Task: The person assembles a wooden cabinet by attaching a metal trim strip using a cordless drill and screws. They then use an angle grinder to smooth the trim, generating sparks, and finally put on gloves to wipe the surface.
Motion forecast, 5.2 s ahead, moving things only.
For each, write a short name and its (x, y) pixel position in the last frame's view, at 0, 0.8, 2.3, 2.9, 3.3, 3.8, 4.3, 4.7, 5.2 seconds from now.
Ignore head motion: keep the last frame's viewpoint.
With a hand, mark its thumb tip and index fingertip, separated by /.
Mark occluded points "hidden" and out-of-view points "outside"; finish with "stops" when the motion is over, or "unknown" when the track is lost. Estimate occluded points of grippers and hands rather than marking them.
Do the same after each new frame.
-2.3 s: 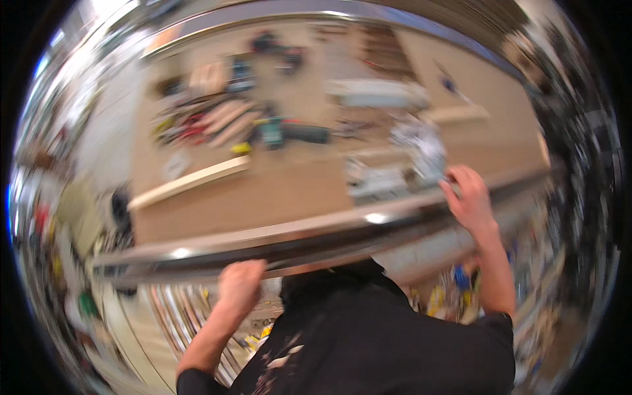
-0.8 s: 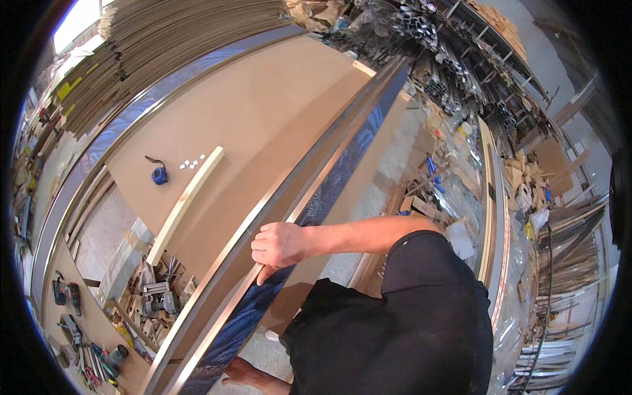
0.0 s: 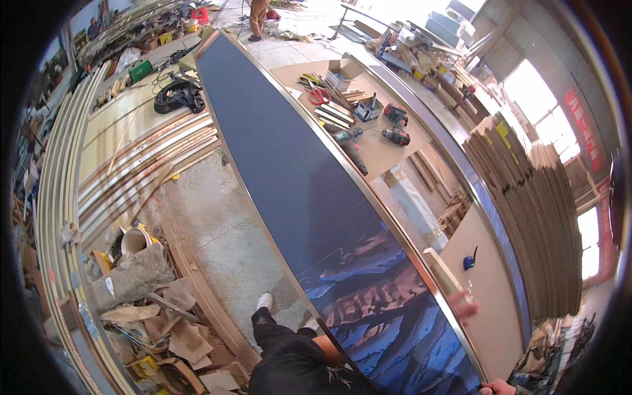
long metal-trimmed panel with blue print: (351, 262) (372, 286) (396, 346) (380, 333) (366, 343) (365, 342) (351, 324) (300, 260) (300, 260)
left hand: (351, 306)/(365, 309) (368, 314)/(380, 320) (345, 306)/(354, 286) (277, 235)/(292, 227) (286, 256)/(281, 245) (272, 255)/(274, 253) (312, 295)/(320, 291) (248, 320)/(250, 306) (171, 229)/(172, 223)
right hand: (482, 387)/(483, 392) (441, 328)/(435, 347) (401, 359)/(419, 348) (411, 358)/(418, 357) (402, 362)/(408, 362) (403, 362)/(408, 358) (403, 367)/(418, 354) (279, 295)/(283, 281) (138, 216)/(140, 212)

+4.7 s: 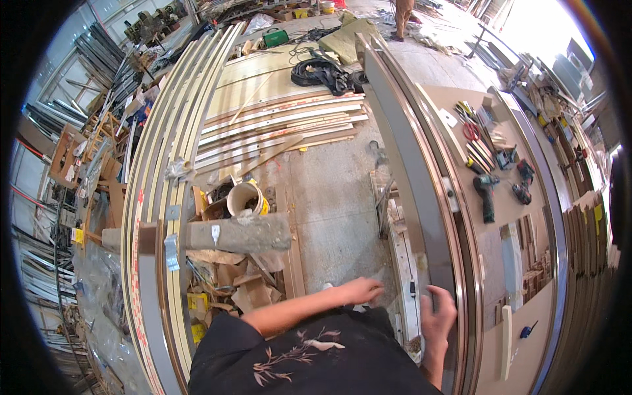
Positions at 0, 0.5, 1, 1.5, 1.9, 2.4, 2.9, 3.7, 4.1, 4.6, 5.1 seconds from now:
blue corded angle grinder: hidden hidden (313, 53) (313, 53) (313, 53) (313, 53) (314, 55) (319, 12) outside outside outside
left hand: (375, 312)/(378, 300) (311, 210)/(313, 204) (285, 138)/(284, 138) (289, 84)/(290, 85) (289, 57)/(287, 58) (289, 56)/(288, 58) (297, 66)/(293, 65) (307, 31)/(306, 35) (329, 11)/(340, 16) (362, 3)/(365, 4) outside
right hand: (425, 299)/(432, 289) (288, 191)/(290, 188) (271, 121)/(270, 121) (284, 65)/(284, 66) (285, 40)/(286, 41) (305, 58)/(309, 59) (314, 65)/(321, 63) (323, 18)/(320, 24) outside outside outside

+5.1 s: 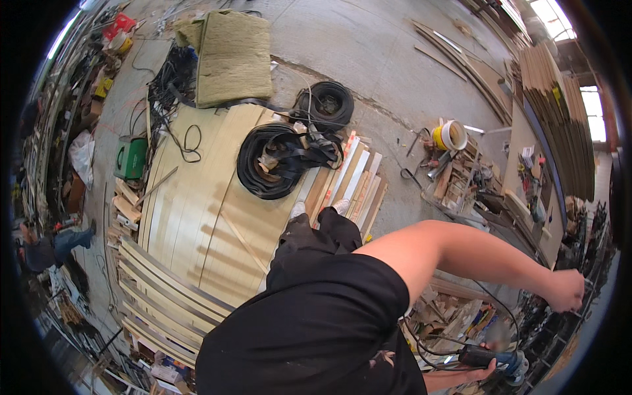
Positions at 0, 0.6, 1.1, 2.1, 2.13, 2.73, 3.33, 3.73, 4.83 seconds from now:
blue corded angle grinder: (497, 359) (507, 304) (514, 267) (536, 278) (536, 278) (536, 284) stops
left hand: (575, 301)/(570, 305) (486, 243)/(487, 229) (504, 274)/(501, 271) (525, 277)/(526, 274) (525, 276)/(526, 273) (528, 282)/(529, 277) (531, 283)/(533, 277) stops
right hand: (505, 359)/(510, 341) (488, 305)/(488, 300) (486, 268)/(493, 268) (519, 273)/(523, 275) (519, 274)/(523, 275) (499, 300)/(498, 300) (515, 305)/(515, 305) (527, 297)/(526, 296) (530, 288)/(529, 287)

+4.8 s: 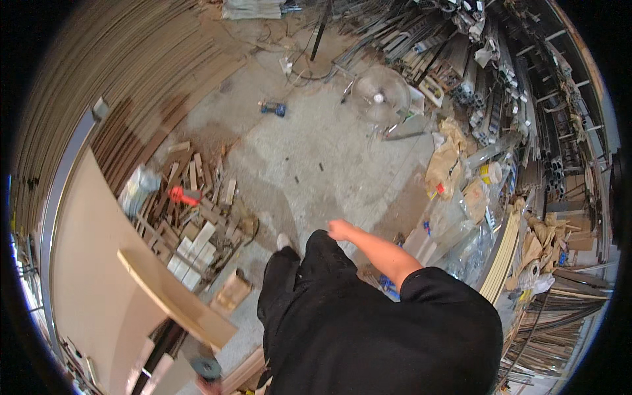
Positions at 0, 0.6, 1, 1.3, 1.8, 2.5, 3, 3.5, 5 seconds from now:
blue corded angle grinder: (207, 375) (295, 268) (304, 219) (285, 177) (305, 174) (313, 186) (339, 250) (307, 338) (155, 382)
left hand: (207, 345)/(198, 341) (258, 223)/(246, 223) (279, 174)/(266, 176) (289, 155)/(275, 159) (317, 171)/(301, 182) (331, 192)/(319, 201) (345, 239)/(337, 250) (313, 325)/(308, 327) outside/(198, 388)
right hand: (327, 235)/(328, 231) (360, 89)/(360, 90) (389, 30)/(390, 34) outside/(377, 5) outside (356, 101)/(358, 102) (309, 182)/(305, 180) (313, 343)/(291, 342) (148, 391)/(132, 363)

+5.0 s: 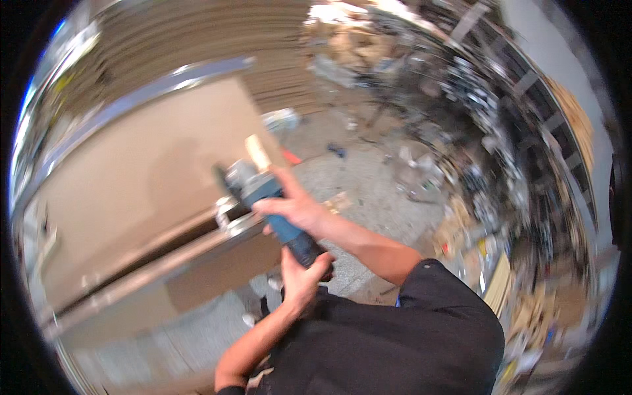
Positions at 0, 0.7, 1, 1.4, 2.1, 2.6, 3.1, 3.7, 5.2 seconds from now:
blue corded angle grinder: (272, 205) (290, 196) (285, 199) (286, 207) (292, 228) (290, 226) (291, 224) (278, 229) (280, 231)
left hand: (329, 254)/(311, 242) (350, 220)/(336, 208) (351, 203)/(342, 191) (358, 204)/(348, 193) (370, 223)/(360, 212) (367, 222)/(358, 211) (375, 234)/(364, 220) (115, 272)/(110, 264) (119, 259)/(107, 249)
right hand: (260, 204)/(264, 172) (262, 197)/(268, 162) (270, 214)/(261, 175) (279, 226)/(262, 188) (287, 249)/(263, 211) (285, 248)/(262, 210) (284, 246)/(263, 207) (282, 248)/(264, 209) (285, 251)/(269, 211)

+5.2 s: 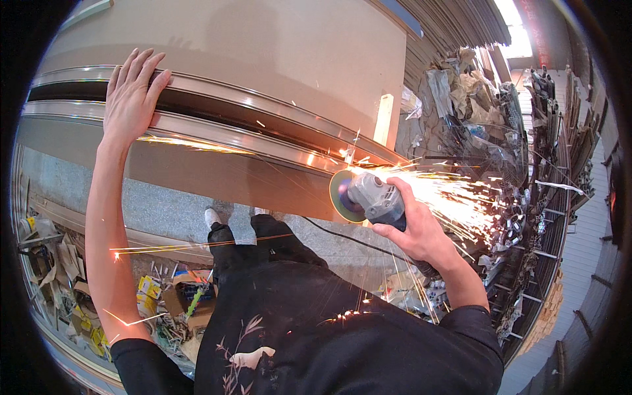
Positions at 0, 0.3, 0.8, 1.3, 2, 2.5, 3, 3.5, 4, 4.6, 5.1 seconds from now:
blue corded angle grinder: (387, 207) (387, 208) (393, 188) (389, 187) (389, 185) (390, 186) (389, 187) (372, 210) (155, 107) hidden hidden
left hand: (163, 74)/(156, 52) (163, 75)/(156, 54) (159, 80)/(152, 57) (158, 84)/(150, 62) (158, 83)/(151, 61) (161, 83)/(154, 61) (156, 87)/(149, 66) (167, 88)/(158, 65) (86, 164)/(83, 156) unknown
right hand: (376, 228)/(390, 180) (378, 229)/(391, 179) (383, 204)/(398, 158) (380, 202)/(394, 158) (378, 201)/(391, 157) (379, 201)/(393, 156) (380, 205)/(396, 158) (368, 194)/(401, 166) (133, 87)/(185, 38) unknown

